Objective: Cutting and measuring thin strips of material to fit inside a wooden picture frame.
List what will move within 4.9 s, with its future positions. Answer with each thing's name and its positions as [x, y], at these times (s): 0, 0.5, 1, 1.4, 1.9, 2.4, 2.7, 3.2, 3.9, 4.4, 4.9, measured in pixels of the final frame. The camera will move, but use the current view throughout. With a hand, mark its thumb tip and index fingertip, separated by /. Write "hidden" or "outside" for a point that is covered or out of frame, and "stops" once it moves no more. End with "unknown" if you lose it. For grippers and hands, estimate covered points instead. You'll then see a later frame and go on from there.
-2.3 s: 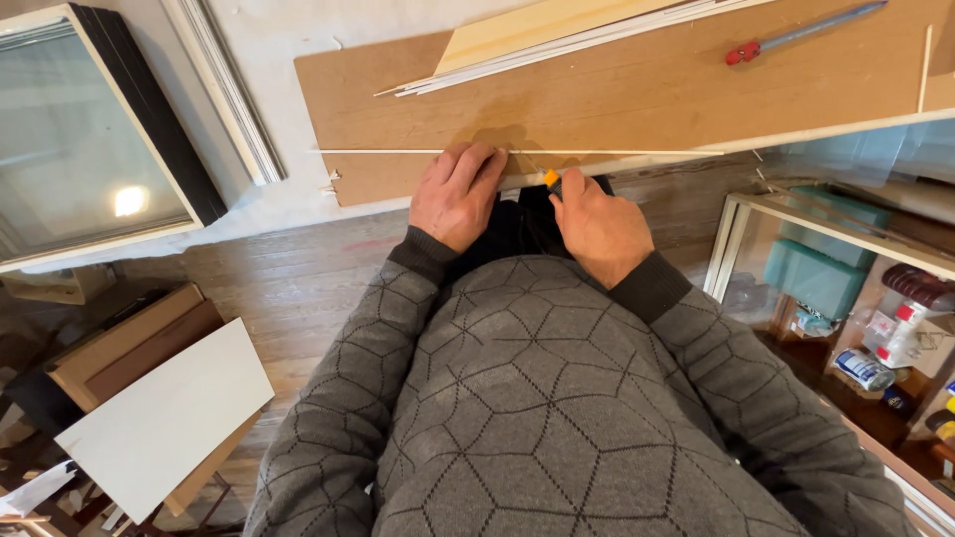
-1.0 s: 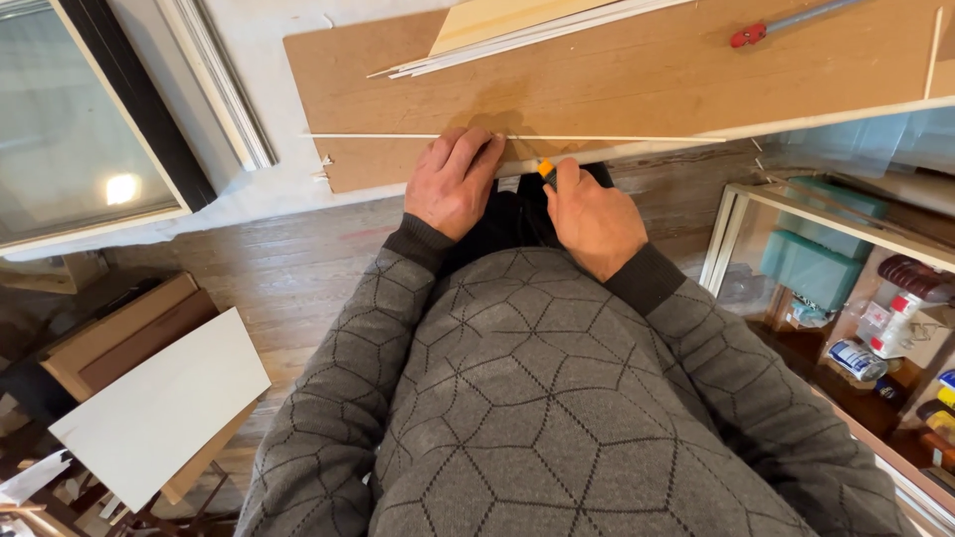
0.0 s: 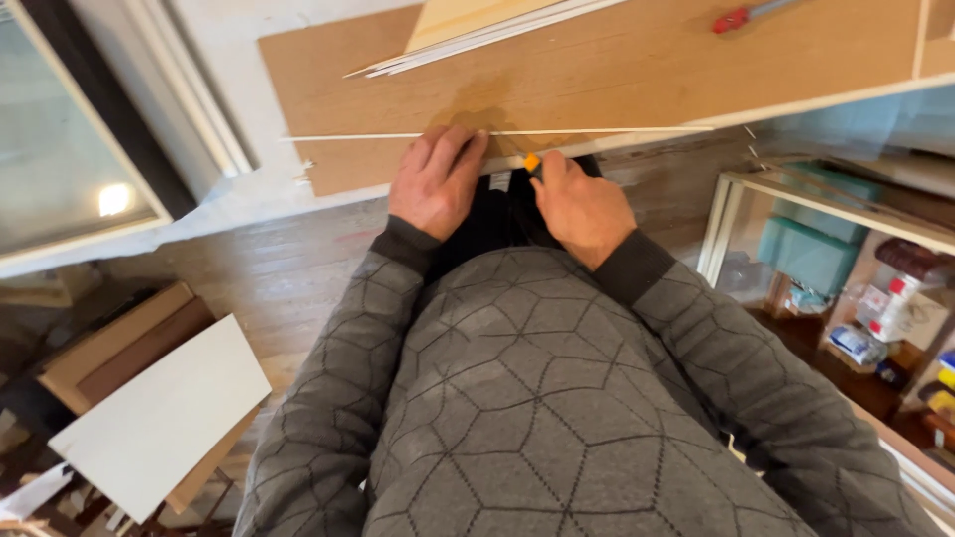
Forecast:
orange and black utility knife: [536, 167] [534, 166] [541, 169] [541, 170] [543, 173] [556, 169] [612, 56] [625, 56] stops
thin white strip: [495, 133] [498, 129] [495, 132] [496, 129] [492, 127] [485, 125] [388, 126] [389, 118] [428, 149] [402, 45] outside
thin white strip: hidden hidden hidden hidden hidden hidden [600, 125] [616, 121] [611, 39] outside outside
left hand: [472, 164]/[483, 130] [475, 164]/[485, 129] [475, 166]/[488, 127] [480, 163]/[490, 128] [480, 162]/[488, 126] [478, 160]/[487, 124] [473, 164]/[488, 120] [478, 164]/[492, 127] [347, 162]/[353, 146] [332, 128]/[329, 121] outside
right hand: [531, 185]/[555, 172] [531, 185]/[556, 170] [531, 185]/[558, 175] [531, 186]/[558, 176] [534, 189]/[561, 180] [550, 187]/[573, 167] [604, 83]/[630, 36] [563, 133]/[570, 124] [614, 33]/[616, 13] outside outside

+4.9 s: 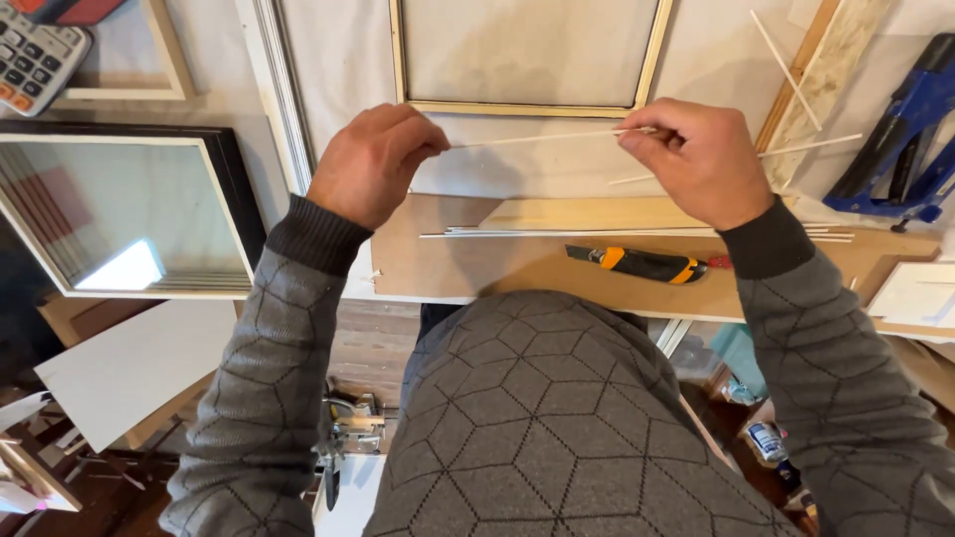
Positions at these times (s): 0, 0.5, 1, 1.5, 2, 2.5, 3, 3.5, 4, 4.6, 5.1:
thin white strip: [537, 139] [521, 88] [476, 80] [482, 82] [502, 73] stops
thin white strip: [764, 154] [764, 154] [764, 154] [764, 154] [714, 153] [662, 142] [629, 152] [712, 78] [686, 89] [614, 34] [574, 47]
left hand: [435, 146]/[432, 144] [356, 88]/[350, 79] [369, 97]/[363, 81] [371, 87]/[370, 82] [374, 82]/[377, 75] [439, 109]/[439, 89] [498, 116]/[499, 106] [451, 77]/[453, 88] [478, 77]/[480, 77] outside/[440, 9] [481, 14]/outside
right hand: [621, 140]/[623, 125] [636, 101]/[629, 115] [590, 80]/[592, 91] [595, 80]/[606, 85] [679, 124]/[693, 119] [677, 137]/[685, 131] [638, 140]/[638, 128] [705, 54]/[698, 59] [687, 57]/[676, 59] outside [583, 16]/[565, 31]

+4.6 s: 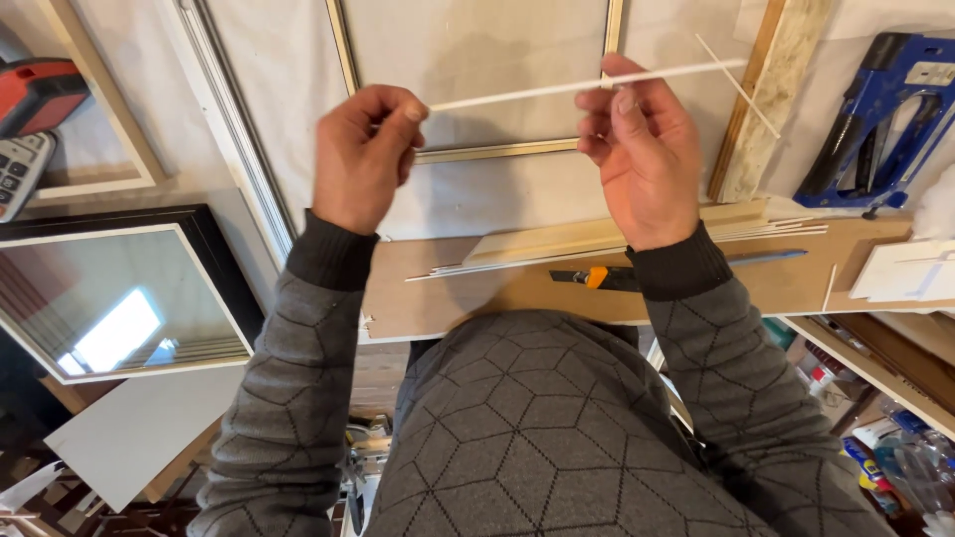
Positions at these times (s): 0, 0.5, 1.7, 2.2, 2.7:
thin white strip: [588, 85] [535, 93] outside outside hidden
left hand: [417, 109]/[426, 118] [468, 131]/[478, 109] outside unknown
right hand: [627, 98]/[611, 74] [564, 125]/[547, 132] outside outside outside

